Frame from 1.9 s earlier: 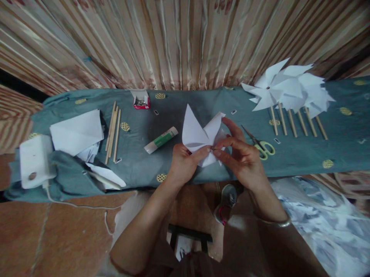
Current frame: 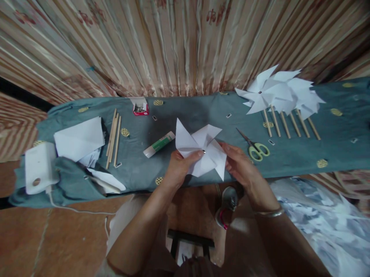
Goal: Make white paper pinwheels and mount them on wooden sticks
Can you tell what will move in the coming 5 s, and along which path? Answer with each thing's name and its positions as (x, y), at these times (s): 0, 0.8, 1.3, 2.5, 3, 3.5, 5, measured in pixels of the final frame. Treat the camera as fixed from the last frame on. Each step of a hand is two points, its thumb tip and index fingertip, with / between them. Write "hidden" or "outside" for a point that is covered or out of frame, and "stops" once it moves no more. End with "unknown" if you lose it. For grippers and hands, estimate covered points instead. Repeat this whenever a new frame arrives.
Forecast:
white paper pinwheel: (202, 151) (205, 156) (204, 155) (203, 155) (202, 157) (201, 157) (208, 157)
small metal thumbtack: (204, 152) (205, 159) (203, 157) (203, 157) (203, 159) (201, 159) hidden
left hand: (205, 152)/(201, 147) (209, 159)/(204, 158) (206, 159)/(202, 157) (206, 160)/(201, 157) (206, 161)/(201, 158) (205, 161)/(201, 159) (122, 141)/(120, 135)
right hand: (220, 145)/(213, 149) (206, 162)/(206, 155) (204, 162)/(204, 157) (205, 157)/(204, 154) (203, 162)/(201, 157) (201, 162)/(199, 159) (210, 161)/(208, 155)

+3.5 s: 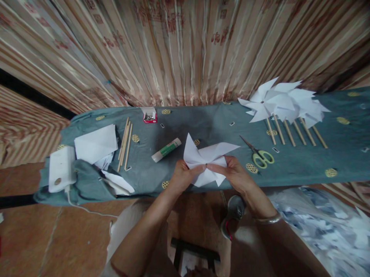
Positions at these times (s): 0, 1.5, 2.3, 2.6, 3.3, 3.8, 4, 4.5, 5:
white paper pinwheel: (206, 162) (212, 163) (212, 165) (207, 178) (209, 179) (212, 178) (215, 175) (219, 169) (222, 169)
wooden stick: hidden (128, 134) (140, 128) (188, 148) (212, 168) (215, 164) (217, 163) (201, 186) (201, 187)
left hand: (209, 166)/(206, 164) (133, 146)/(131, 140) (138, 142)/(138, 140) (188, 159)/(185, 158) (206, 179)/(192, 188) (210, 180)/(202, 185) (209, 180)/(196, 192) (207, 181)/(206, 190) (207, 179)/(203, 194)
right hand: (206, 167)/(204, 164) (215, 166)/(213, 161) (214, 169)/(212, 165) (212, 186)/(208, 183) (221, 180)/(215, 175) (225, 179)/(219, 172) (227, 177)/(222, 169) (231, 173)/(227, 165) (234, 174)/(230, 164)

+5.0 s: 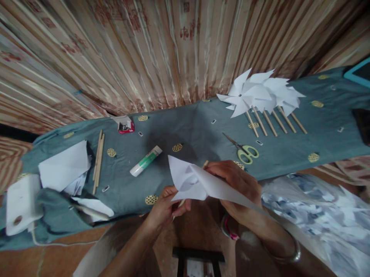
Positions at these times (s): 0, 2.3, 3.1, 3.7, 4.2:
white paper pinwheel: (198, 182) (192, 175) (195, 175) stops
wooden stick: (183, 202) (185, 230) (197, 228) stops
left hand: (188, 191)/(186, 209) (191, 209)/(196, 203) (201, 204)/(202, 204) stops
right hand: (212, 185)/(206, 175) (195, 175)/(196, 174) (198, 176)/(196, 172) (198, 177)/(196, 173) (198, 176)/(198, 170)

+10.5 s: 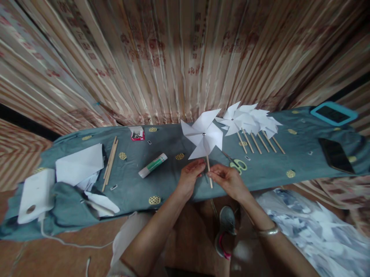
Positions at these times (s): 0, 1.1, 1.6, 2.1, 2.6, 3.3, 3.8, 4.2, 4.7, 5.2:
white paper pinwheel: (204, 134) (228, 122) stops
wooden stick: (209, 169) (235, 145) stops
small metal thumbtack: (204, 134) (228, 122) stops
left hand: (208, 165)/(206, 162) (206, 172)/(203, 168) (205, 172)/(203, 168) (206, 258)/(221, 266) unknown
right hand: (206, 173)/(210, 176) (234, 146)/(236, 147) (235, 146)/(238, 147) (188, 169)/(187, 168) stops

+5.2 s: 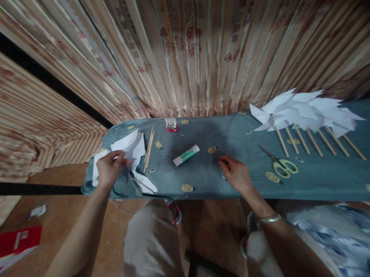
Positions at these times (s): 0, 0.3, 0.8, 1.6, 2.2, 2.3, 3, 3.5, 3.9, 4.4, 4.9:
square white paper sheet: (127, 145) (128, 146) (250, 176) (237, 171) (234, 172) (230, 171) (226, 168) (224, 168) (224, 169) (223, 169) (230, 173)
left hand: (127, 152)/(125, 153) (134, 150)/(129, 150) (222, 164)/(213, 167) (206, 171)/(207, 165) (221, 178)/(221, 170) (218, 178)/(218, 168) (230, 200)/(234, 183) (226, 200)/(231, 181) (222, 196)/(230, 181) (222, 196)/(230, 182) (201, 197)/(210, 182)
right hand: (222, 161)/(218, 161) (221, 162)/(218, 161) (273, 149)/(246, 154) (245, 192)/(235, 185) (245, 172)/(241, 172) (241, 169)/(237, 168) (236, 165)/(234, 162) (233, 166)/(229, 163) (232, 165)/(229, 163) (230, 170)/(230, 160) (257, 176)/(261, 162)

